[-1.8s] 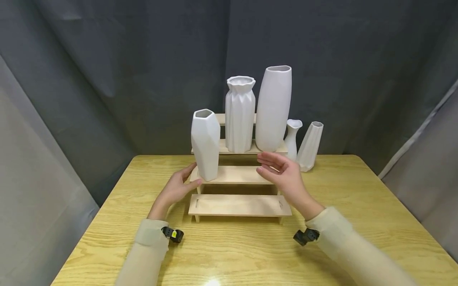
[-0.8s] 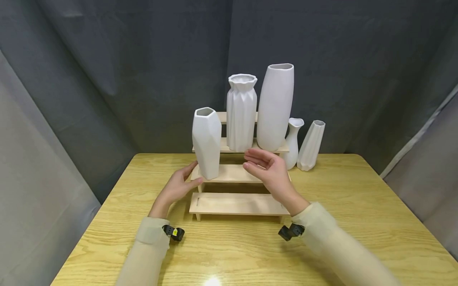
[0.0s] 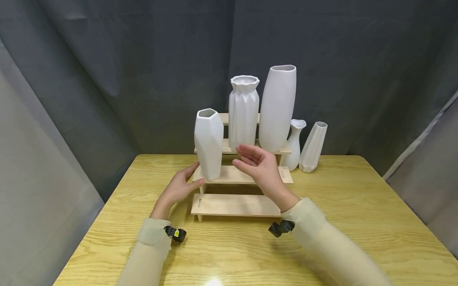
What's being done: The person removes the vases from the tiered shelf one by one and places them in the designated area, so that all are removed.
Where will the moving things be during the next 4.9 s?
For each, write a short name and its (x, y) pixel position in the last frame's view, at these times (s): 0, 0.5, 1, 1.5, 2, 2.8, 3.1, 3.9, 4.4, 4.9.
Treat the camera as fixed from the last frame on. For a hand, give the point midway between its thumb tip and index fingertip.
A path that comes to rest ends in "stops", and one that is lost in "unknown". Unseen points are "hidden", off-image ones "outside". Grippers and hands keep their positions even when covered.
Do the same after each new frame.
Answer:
white faceted vase with pentagonal mouth: (209, 145) (209, 145) (209, 145) (209, 145) (209, 145) (209, 146) (211, 147) (227, 154) (238, 157) (249, 159)
right hand: (243, 154) (238, 151) (232, 150) (227, 148) (223, 146) (216, 145) (217, 148) (233, 154) (244, 157) (256, 159)

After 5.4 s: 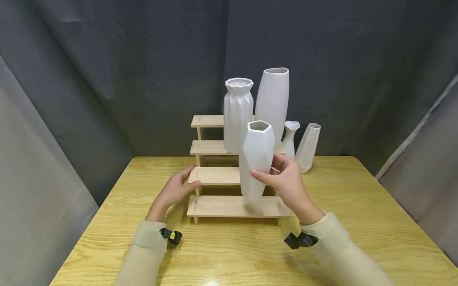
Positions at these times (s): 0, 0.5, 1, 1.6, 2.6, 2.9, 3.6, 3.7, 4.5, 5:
white faceted vase with pentagonal mouth: (256, 160) (272, 160) (284, 158) (298, 157) (313, 151) (315, 150) (308, 149) (307, 149) (299, 154) (297, 155)
right hand: (262, 161) (277, 160) (288, 159) (302, 158) (317, 154) (317, 151) (311, 150) (311, 150) (303, 153) (299, 155)

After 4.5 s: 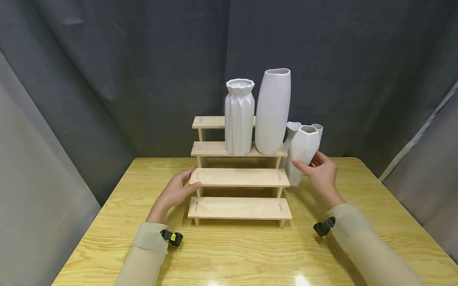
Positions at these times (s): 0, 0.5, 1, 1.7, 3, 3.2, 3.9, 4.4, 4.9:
right hand: (305, 155) (301, 156) (299, 156) (298, 157) (297, 160) (296, 160) (308, 159) (311, 160) (311, 162)

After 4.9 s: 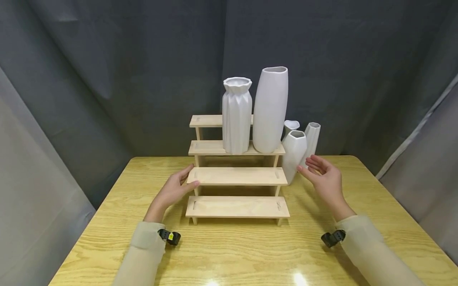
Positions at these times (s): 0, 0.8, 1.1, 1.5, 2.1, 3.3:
right hand: (309, 160) (300, 152) (297, 148) (291, 144) (286, 138) (274, 127)

